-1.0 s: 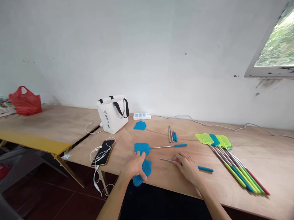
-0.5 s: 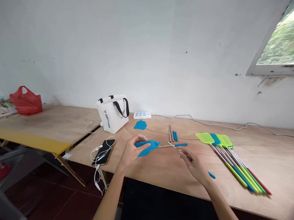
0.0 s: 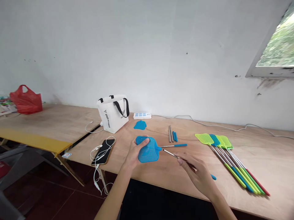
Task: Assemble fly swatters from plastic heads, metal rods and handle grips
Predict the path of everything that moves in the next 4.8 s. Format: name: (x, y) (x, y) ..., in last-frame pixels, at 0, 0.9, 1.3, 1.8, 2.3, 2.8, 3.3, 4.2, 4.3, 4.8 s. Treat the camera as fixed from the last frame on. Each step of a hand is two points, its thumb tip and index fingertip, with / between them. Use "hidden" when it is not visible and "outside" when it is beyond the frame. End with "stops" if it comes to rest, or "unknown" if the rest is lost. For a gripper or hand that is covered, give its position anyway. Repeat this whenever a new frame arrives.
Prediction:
blue plastic swatter head: hidden (150, 153) (151, 155) (147, 156) (139, 153) (143, 152) stops
telescopic metal rod with blue grip: (188, 163) (202, 168) (201, 170) (188, 175) (172, 154) stops
left hand: (149, 139)/(147, 137) (156, 146)/(152, 145) (159, 149)/(156, 148) (159, 153)/(157, 152) (145, 144)/(143, 140) (140, 147)/(144, 142) (141, 145)/(143, 140) (144, 145)/(144, 140) stops
right hand: (180, 160)/(173, 156) (187, 163)/(176, 160) (182, 163)/(175, 163) (173, 166)/(169, 169) (185, 156)/(184, 155) (190, 157)/(184, 150) (186, 157)/(185, 150) stops

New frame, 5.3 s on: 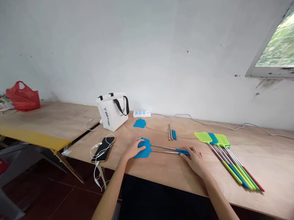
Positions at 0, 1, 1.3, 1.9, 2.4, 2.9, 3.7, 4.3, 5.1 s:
assembled blue fly swatter: (163, 148) (165, 135) (159, 143) (153, 139) (152, 142) (154, 143) (164, 150) (159, 144) (160, 141)
left hand: (145, 146)/(145, 141) (146, 141)/(145, 135) (156, 137)/(161, 141) (121, 126)/(125, 133) (113, 126)/(120, 130) (142, 134)/(148, 139) (165, 146)/(172, 150) (147, 135)/(154, 138) (124, 126)/(130, 130)
right hand: (183, 153)/(183, 150) (187, 146)/(188, 148) (176, 155)/(175, 155) (191, 151)/(189, 153) (198, 154)/(195, 154) (181, 153)/(180, 159) (172, 155)/(167, 154) (178, 153)/(177, 156) (204, 155)/(203, 156)

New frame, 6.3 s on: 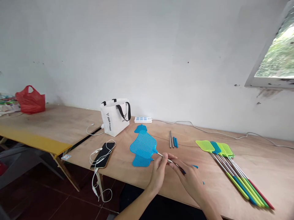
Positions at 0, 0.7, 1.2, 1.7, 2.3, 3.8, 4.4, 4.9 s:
blue plastic swatter head: (142, 161) (142, 161) (142, 161) (142, 161) (142, 161) (143, 146) (110, 133) (103, 135)
telescopic metal rod with blue grip: (174, 163) (174, 163) (174, 163) (174, 163) (174, 163) (179, 159) (172, 153) (169, 156)
assembled blue fly swatter: (164, 158) (155, 147) (154, 149) (157, 155) (166, 157) hidden (165, 155) (165, 155)
left hand: (166, 153)/(174, 159) (119, 132)/(123, 140) (123, 136)/(132, 140) (154, 150)/(163, 155) (167, 151)/(174, 153) (165, 151)/(171, 157) (126, 132)/(130, 142) (113, 136)/(124, 136)
right hand: (172, 165)/(168, 161) (205, 159)/(203, 162) (200, 162)/(197, 164) (176, 166)/(173, 170) (175, 164)/(171, 161) (181, 162)/(178, 161) (195, 161)/(192, 165) (199, 166)/(197, 168)

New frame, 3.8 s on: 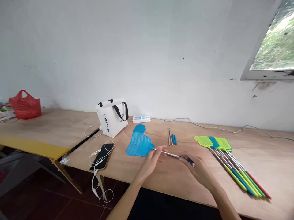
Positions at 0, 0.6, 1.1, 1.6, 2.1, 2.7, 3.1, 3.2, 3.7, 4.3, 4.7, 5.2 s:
blue plastic swatter head: (139, 145) (104, 135) (97, 137) (114, 138) (140, 147) (134, 143) (95, 136) (90, 136) (101, 136) (143, 148) (144, 141) (146, 150)
telescopic metal rod with blue grip: (177, 156) (169, 151) (167, 154) (170, 156) (174, 166) (173, 161) (163, 149) (161, 149) (170, 154) (177, 165) (176, 162) (172, 161)
left hand: (163, 149)/(169, 154) (123, 133)/(128, 142) (110, 138)/(121, 136) (132, 139)/(140, 143) (159, 153)/(169, 158) (148, 144)/(154, 153) (110, 132)/(114, 140) (105, 132)/(110, 140) (119, 135)/(127, 139) (162, 152)/(171, 157) (163, 150)/(174, 155) (174, 170)/(170, 179)
right hand: (180, 159)/(177, 158) (193, 157)/(191, 161) (197, 161)/(195, 163) (187, 162)/(185, 166) (168, 163)/(162, 162) (174, 161)/(170, 159) (197, 156)/(195, 157) (200, 157)/(198, 158) (195, 159)/(192, 161) (172, 161)/(168, 160) (170, 159)/(166, 160) (175, 162)/(168, 160)

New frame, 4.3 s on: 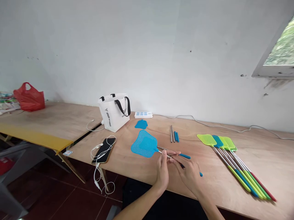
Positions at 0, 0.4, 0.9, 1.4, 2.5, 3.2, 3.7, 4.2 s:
blue plastic swatter head: (144, 144) (146, 137) (148, 146) (145, 150) stops
telescopic metal rod with blue grip: (179, 163) (178, 160) (174, 158) (172, 158) (172, 158) (172, 158) (172, 158) (172, 162)
left hand: (164, 149)/(173, 154) (166, 147)/(176, 152) (175, 167)/(171, 176) (174, 162)/(172, 168) (168, 160)/(167, 164) stops

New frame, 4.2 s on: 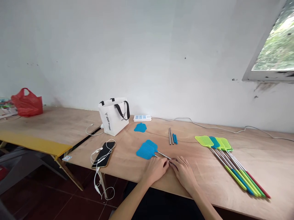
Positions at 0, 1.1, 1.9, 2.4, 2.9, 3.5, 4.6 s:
blue plastic swatter head: (146, 152) (198, 140) (195, 140) stops
telescopic metal rod with blue grip: (171, 163) (216, 162) (217, 164) stops
assembled blue fly swatter: (164, 156) (214, 154) stops
stack of blue swatter heads: (141, 128) (141, 128) (141, 128) (141, 128) (141, 128) (141, 127) (141, 148)
pair of short metal rods: (171, 136) (171, 136) (171, 136) (171, 136) (171, 136) (171, 136) (165, 143)
blue handle grip: (174, 139) (174, 139) (174, 139) (174, 139) (174, 139) (175, 137) (172, 148)
blue handle grip: (176, 139) (176, 139) (176, 139) (176, 139) (176, 139) (177, 136) (178, 148)
left hand: (167, 161)/(166, 165) (168, 162)/(166, 169) (167, 161)/(166, 166) (159, 156)/(158, 159) (147, 134)/(147, 132) (146, 132)/(145, 128) (148, 158)/(154, 151)
right hand: (172, 162)/(168, 162) (215, 159)/(214, 157) (170, 167)/(164, 161) (170, 167)/(163, 162) (173, 155)/(172, 148) (169, 143)/(171, 138) (168, 162)/(165, 153)

